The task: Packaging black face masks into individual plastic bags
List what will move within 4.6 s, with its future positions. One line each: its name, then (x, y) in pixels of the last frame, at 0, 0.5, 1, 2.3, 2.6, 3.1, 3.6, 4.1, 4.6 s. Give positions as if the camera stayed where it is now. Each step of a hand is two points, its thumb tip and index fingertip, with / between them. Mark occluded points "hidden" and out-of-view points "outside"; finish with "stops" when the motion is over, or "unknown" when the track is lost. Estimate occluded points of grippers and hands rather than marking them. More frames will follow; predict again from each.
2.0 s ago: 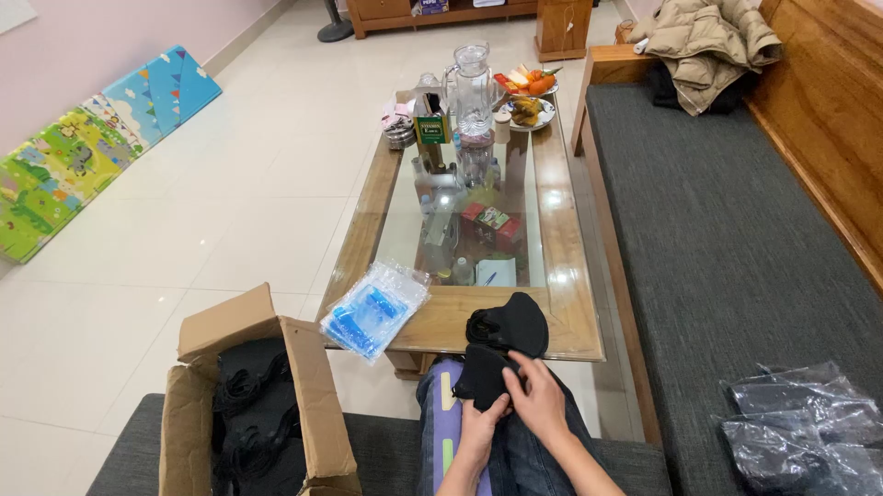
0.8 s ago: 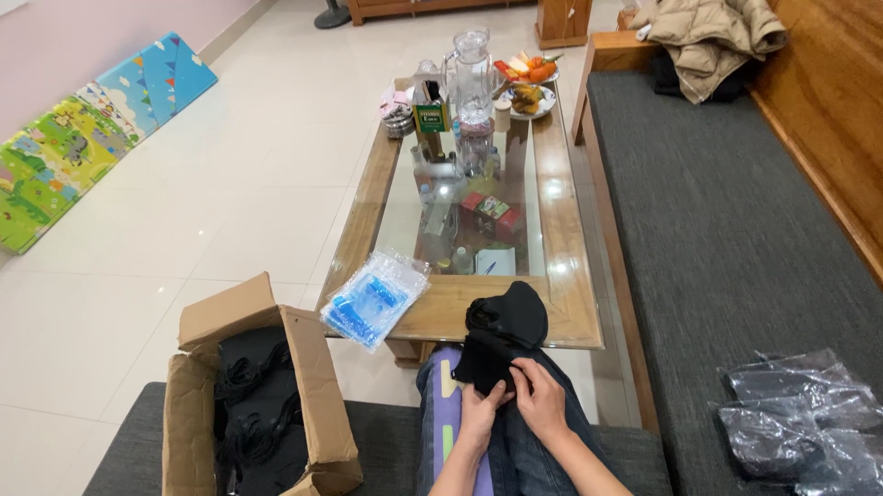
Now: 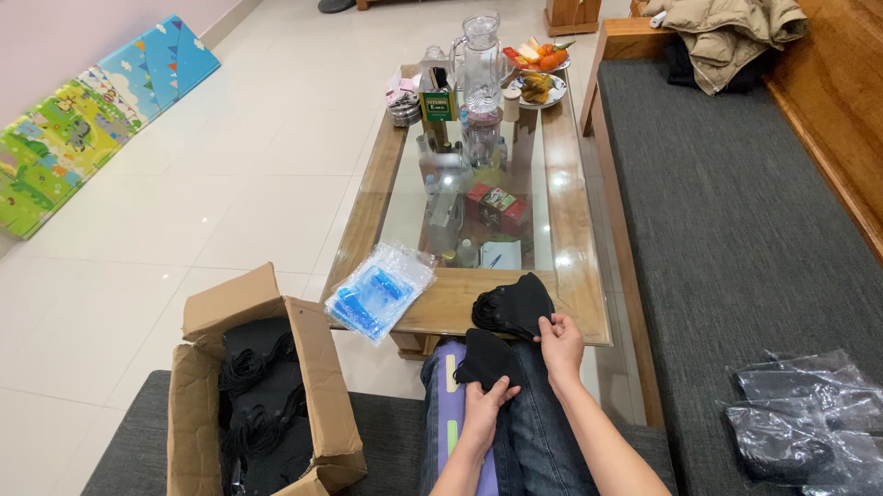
black face mask: (490, 358) (489, 359) (491, 359) (495, 354) (497, 352) (493, 322) (519, 307) stops
left hand: (506, 377)/(495, 374) (507, 377)/(499, 365) (508, 377)/(499, 374) (512, 379)/(511, 387) (513, 383)/(509, 372) (513, 383)/(500, 361) (514, 384)/(508, 375) (520, 386)/(514, 383) (519, 383)/(509, 388)
right hand: (542, 317)/(546, 318) (511, 327)/(506, 302) (513, 327)/(509, 300) (516, 377)/(514, 368) (517, 375)/(513, 366) (517, 334)/(520, 329) (543, 321)/(550, 319) (540, 326)/(544, 317) (536, 339)/(532, 328)

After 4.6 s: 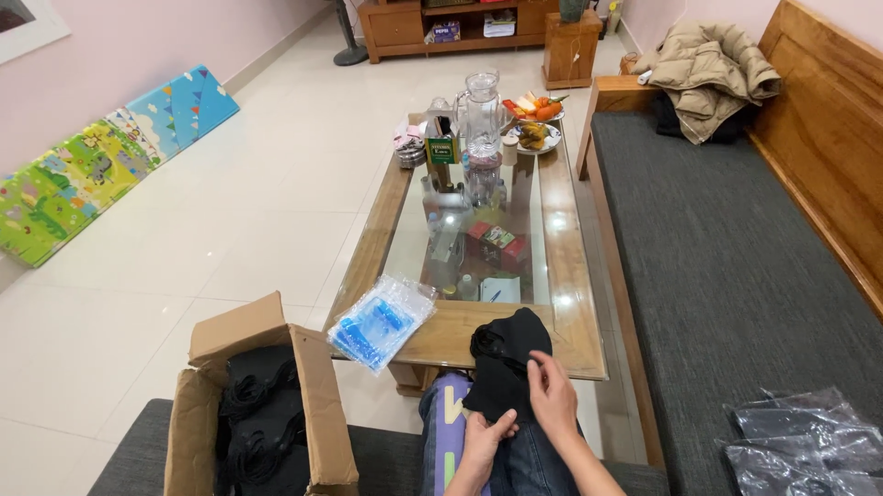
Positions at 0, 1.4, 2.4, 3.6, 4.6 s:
black face mask: (495, 390) (479, 373) (515, 337) hidden hidden
left hand: (517, 409)/(507, 414) (507, 407)/(499, 397) (505, 379)/(504, 368) (493, 355)/(510, 316) (507, 361)/(517, 318)
right hand: (532, 364)/(529, 354) (503, 376)/(500, 373) (529, 349)/(554, 333) (516, 357)/(524, 328) (527, 361)/(533, 331)

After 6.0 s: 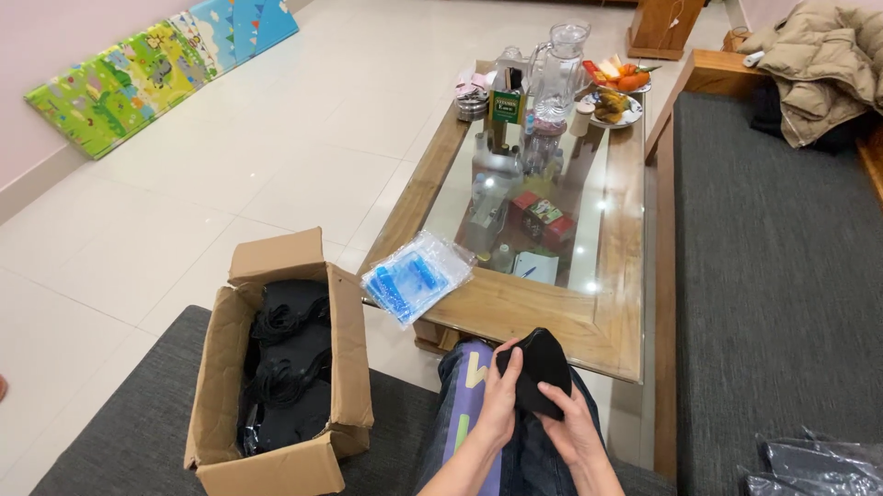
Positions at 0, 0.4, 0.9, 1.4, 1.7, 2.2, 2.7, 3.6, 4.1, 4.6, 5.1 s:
stack of black face masks: (541, 371) (563, 371) (559, 370) (571, 367) (575, 341) (552, 333) (554, 340) (547, 368) (553, 380) (554, 375) (556, 387)
clear plastic bag with blue print: (418, 277) (419, 275) (419, 271) (499, 308) (497, 309) (495, 304) (520, 298) (511, 329) (511, 335) (503, 344) (510, 350)
left hand: (516, 351)/(518, 343) (426, 317)/(429, 277) (412, 288)/(414, 289) (495, 344)/(493, 339) (524, 335)/(513, 328) (512, 326)/(510, 326) (528, 343)/(526, 342) (506, 339)/(516, 331) (512, 353)/(520, 354) (502, 360)/(514, 353) (516, 366)/(523, 363)
right hand: (540, 386)/(541, 364) (571, 386)/(562, 362) (565, 384)/(558, 365) (575, 384)/(569, 361) (576, 353)/(585, 342) (551, 341)/(563, 335) (550, 346)/(559, 322) (556, 358)/(554, 352) (554, 378)/(556, 361) (565, 378)/(580, 353) (566, 386)/(572, 356)

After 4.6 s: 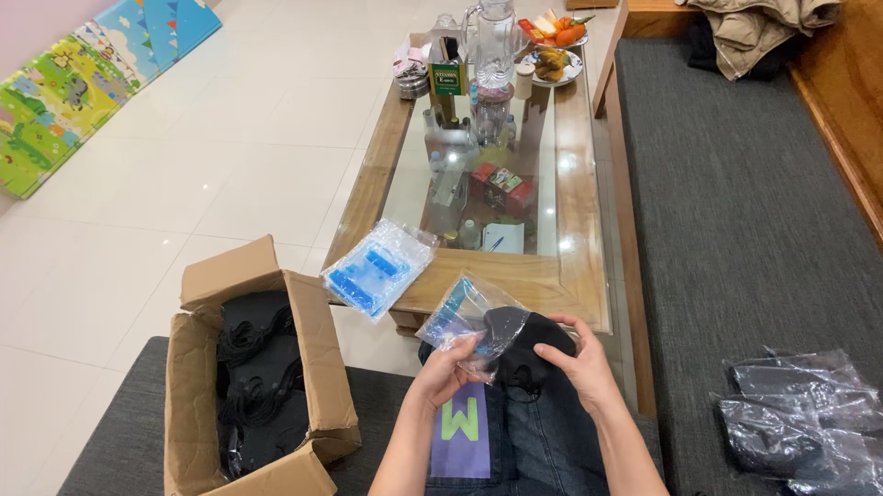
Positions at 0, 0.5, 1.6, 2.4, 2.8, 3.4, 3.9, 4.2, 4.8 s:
stack of black face masks: (527, 347) (530, 358) (526, 360) (517, 299) (516, 290) (524, 291) (622, 312) (744, 429) (755, 377)
clear plastic bag with blue print: (473, 325) (479, 331) (523, 360) (517, 296) (516, 285) (526, 288) (641, 314) (752, 429) (763, 375)
left hand: (475, 340)/(487, 331) (489, 345)/(497, 339) (451, 348)/(468, 319) (487, 325)/(469, 269) (505, 306)/(502, 271) (508, 303)/(505, 272) (485, 340)/(472, 317) (478, 343)/(473, 323) (475, 342)/(472, 324)
right hand: (537, 348)/(548, 321) (540, 356)/(541, 325) (543, 354)/(553, 328) (530, 324)/(548, 267) (521, 305)/(539, 262) (519, 309)/(546, 264) (625, 327)/(640, 320) (745, 440)/(769, 442) (754, 383)/(775, 392)

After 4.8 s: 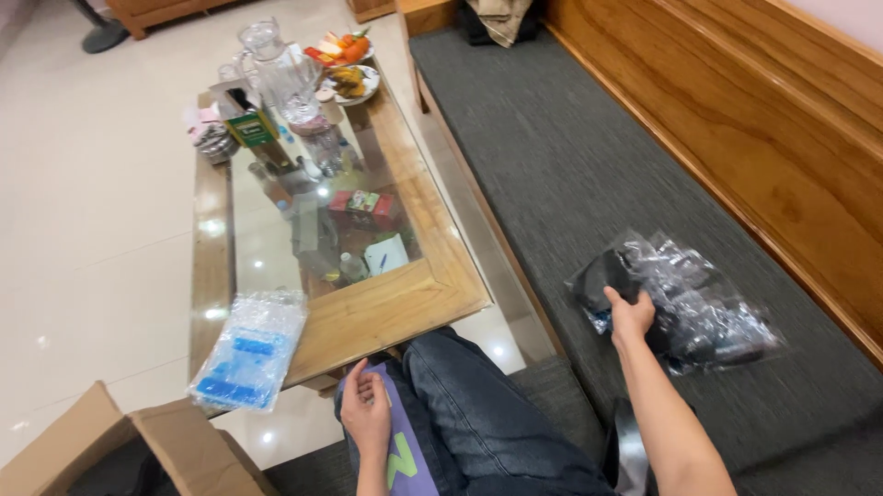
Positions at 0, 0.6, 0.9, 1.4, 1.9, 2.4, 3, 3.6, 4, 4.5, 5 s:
stack of black face masks: (606, 282) (616, 287) (589, 290) stops
clear plastic bag with blue print: (610, 278) (618, 283) (591, 287) stops
stack of black face masks: outside outside outside outside (136, 475) (136, 468) (51, 485) (387, 327) (391, 310) (392, 310) (388, 302)
left hand: (373, 377)/(364, 360) (372, 381)/(368, 365) (376, 382)/(371, 366) outside outside (115, 463)/outside outside (365, 348)/(363, 326) (380, 331)/(372, 303) (381, 334)/(368, 296) (382, 341)/(346, 319)
right hand: (607, 288)/(623, 287) (633, 283)/(674, 281) (566, 300)/(570, 282) (452, 359)/(446, 355) (450, 362)/(443, 358) (451, 360)/(444, 357) (451, 360)/(445, 357) (381, 342)/(373, 319) (400, 324)/(395, 299) (399, 324)/(394, 304) (397, 313)/(403, 303)

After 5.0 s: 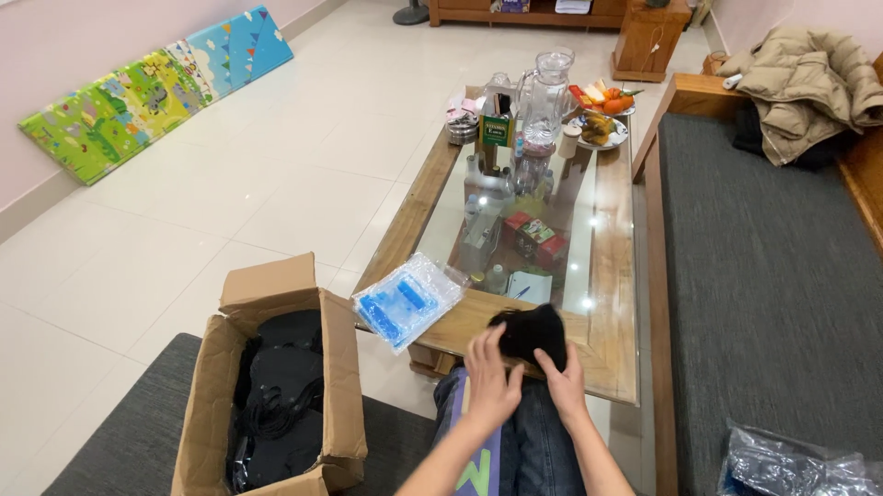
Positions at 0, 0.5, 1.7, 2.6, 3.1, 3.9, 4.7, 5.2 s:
stack of black face masks: (531, 335) (504, 380) (485, 377) (503, 386) (499, 385) (494, 387) (491, 393) (500, 395)
black face mask: hidden (516, 375) (554, 345) stops
black face mask: hidden hidden (494, 371) (514, 383) (512, 381) (522, 383) (516, 377) (554, 352)
left hand: (520, 367)/(503, 328) (515, 392)/(523, 387) (495, 390)/(493, 368) (513, 401)/(511, 384) (513, 400)/(512, 387) (513, 401)/(513, 391) (515, 404)/(514, 390) (514, 409)/(516, 396)
right hand: (539, 351)/(548, 345) (521, 392)/(534, 370) (567, 363)/(571, 362) (566, 363)/(591, 362) (528, 399)/(537, 371) (529, 406)/(528, 404) (543, 391)/(541, 385) (571, 368)/(571, 378)

